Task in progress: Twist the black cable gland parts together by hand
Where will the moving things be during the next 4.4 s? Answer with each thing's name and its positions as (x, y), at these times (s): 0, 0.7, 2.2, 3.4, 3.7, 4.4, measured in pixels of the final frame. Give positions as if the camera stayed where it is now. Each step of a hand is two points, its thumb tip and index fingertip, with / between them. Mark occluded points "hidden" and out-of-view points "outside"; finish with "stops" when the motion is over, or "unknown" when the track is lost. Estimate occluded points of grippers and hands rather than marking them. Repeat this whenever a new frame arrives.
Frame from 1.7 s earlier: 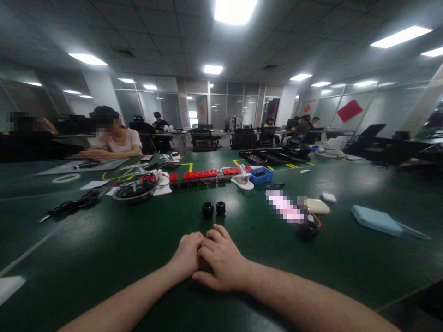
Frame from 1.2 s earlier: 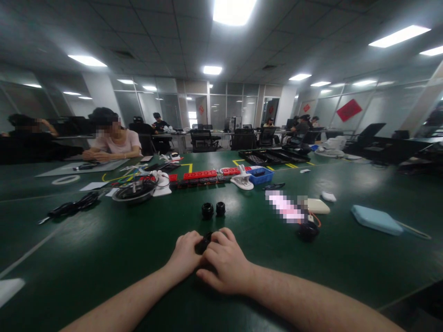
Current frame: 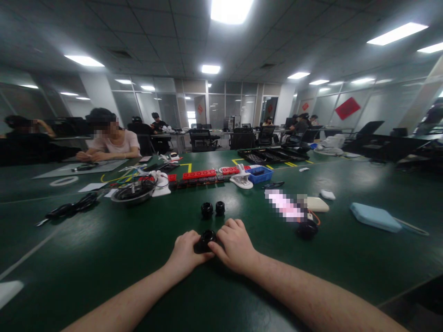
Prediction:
black plastic cable gland: (205, 242) (208, 245) (208, 246) (201, 250) stops
right hand: (211, 244)/(220, 244) (202, 257)/(216, 242) (206, 252)/(212, 242) (195, 274)/(204, 257) (194, 281)/(202, 263) (197, 275)/(199, 254)

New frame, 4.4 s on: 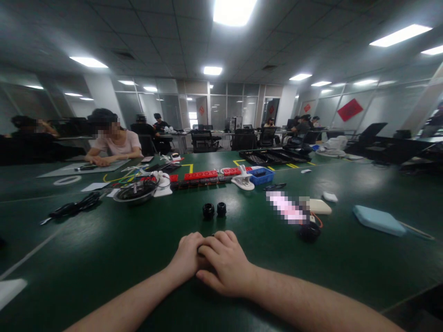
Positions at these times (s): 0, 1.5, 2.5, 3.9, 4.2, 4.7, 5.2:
black plastic cable gland: (201, 249) (209, 245) (211, 247) (210, 248) (209, 251) (202, 251) (204, 248)
left hand: (207, 255)/(206, 252) (216, 256)/(206, 253) (215, 259)/(208, 257) (213, 259)/(208, 255) (212, 261)/(208, 255) (211, 257)/(209, 255) (207, 256)/(206, 255)
right hand: (199, 277)/(201, 256) (208, 251)/(221, 244) (207, 254)/(215, 245) (205, 255)/(211, 245) (198, 264)/(209, 251) (192, 286)/(206, 266) (196, 282)/(208, 270)

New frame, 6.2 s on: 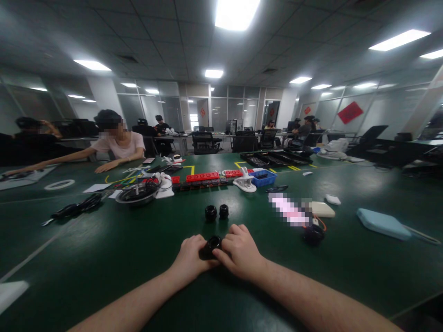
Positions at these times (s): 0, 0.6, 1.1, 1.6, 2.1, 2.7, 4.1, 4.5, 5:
right hand: (216, 251)/(226, 255) (213, 252)/(225, 249) (209, 260)/(218, 247) (210, 259)/(216, 247) (211, 258)/(218, 249) (211, 257)/(217, 249) (207, 272)/(218, 269) (213, 260)/(222, 261) (218, 247)/(227, 252)

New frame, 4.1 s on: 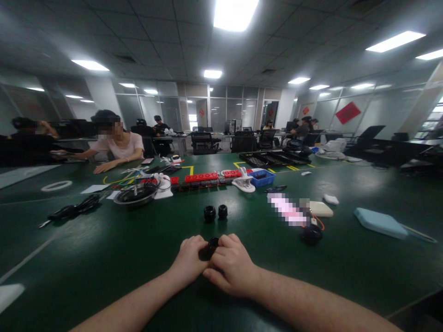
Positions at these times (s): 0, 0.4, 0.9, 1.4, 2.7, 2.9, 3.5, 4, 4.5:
left hand: (211, 258)/(208, 258) (213, 259)/(207, 257) (217, 260)/(207, 256) (219, 262)/(209, 259) (218, 267)/(211, 259) stops
right hand: (206, 273)/(217, 270) (212, 260)/(221, 262) (216, 247)/(226, 253) (208, 258)/(221, 248) (209, 257)/(212, 247) (210, 258)/(211, 246) (210, 261)/(212, 249) (212, 257)/(212, 246) (212, 254)/(212, 247)

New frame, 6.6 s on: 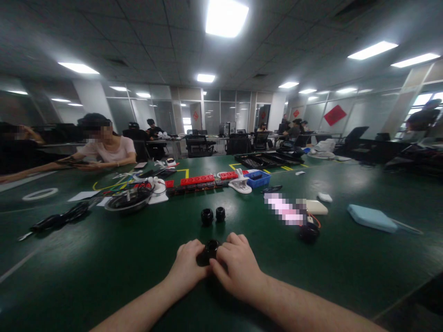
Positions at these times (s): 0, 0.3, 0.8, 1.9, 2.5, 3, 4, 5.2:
black plastic cable gland: (208, 253) (208, 252) (209, 252) (212, 255) (212, 257) (212, 256) (213, 255) (204, 264)
right hand: (214, 261)/(220, 266) (215, 257)/(223, 260) (213, 255)/(223, 257) (214, 259)/(221, 255) (211, 260)/(215, 253) (212, 260)/(212, 251) (209, 260)/(214, 247) (198, 285)/(204, 269)

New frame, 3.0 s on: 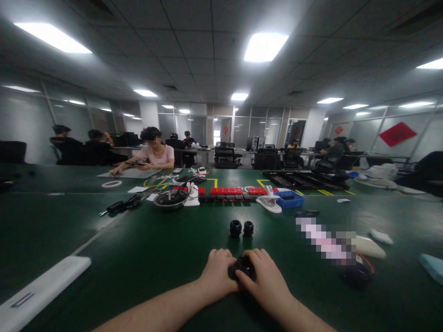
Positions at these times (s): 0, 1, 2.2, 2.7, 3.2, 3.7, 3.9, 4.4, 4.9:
black plastic cable gland: (242, 267) (243, 266) (234, 273) (241, 267) stops
left hand: (246, 284)/(237, 276) (246, 278)/(240, 274) (241, 277)/(240, 276) (237, 275)/(237, 276) (246, 282)/(238, 277) stops
right hand: (242, 271)/(243, 262) (241, 270)/(244, 259) (230, 289)/(235, 277) (242, 287)/(247, 287) (249, 268)/(257, 277) (246, 265)/(256, 269) (244, 267)/(256, 269) (237, 268)/(248, 264) (239, 261)/(243, 263)

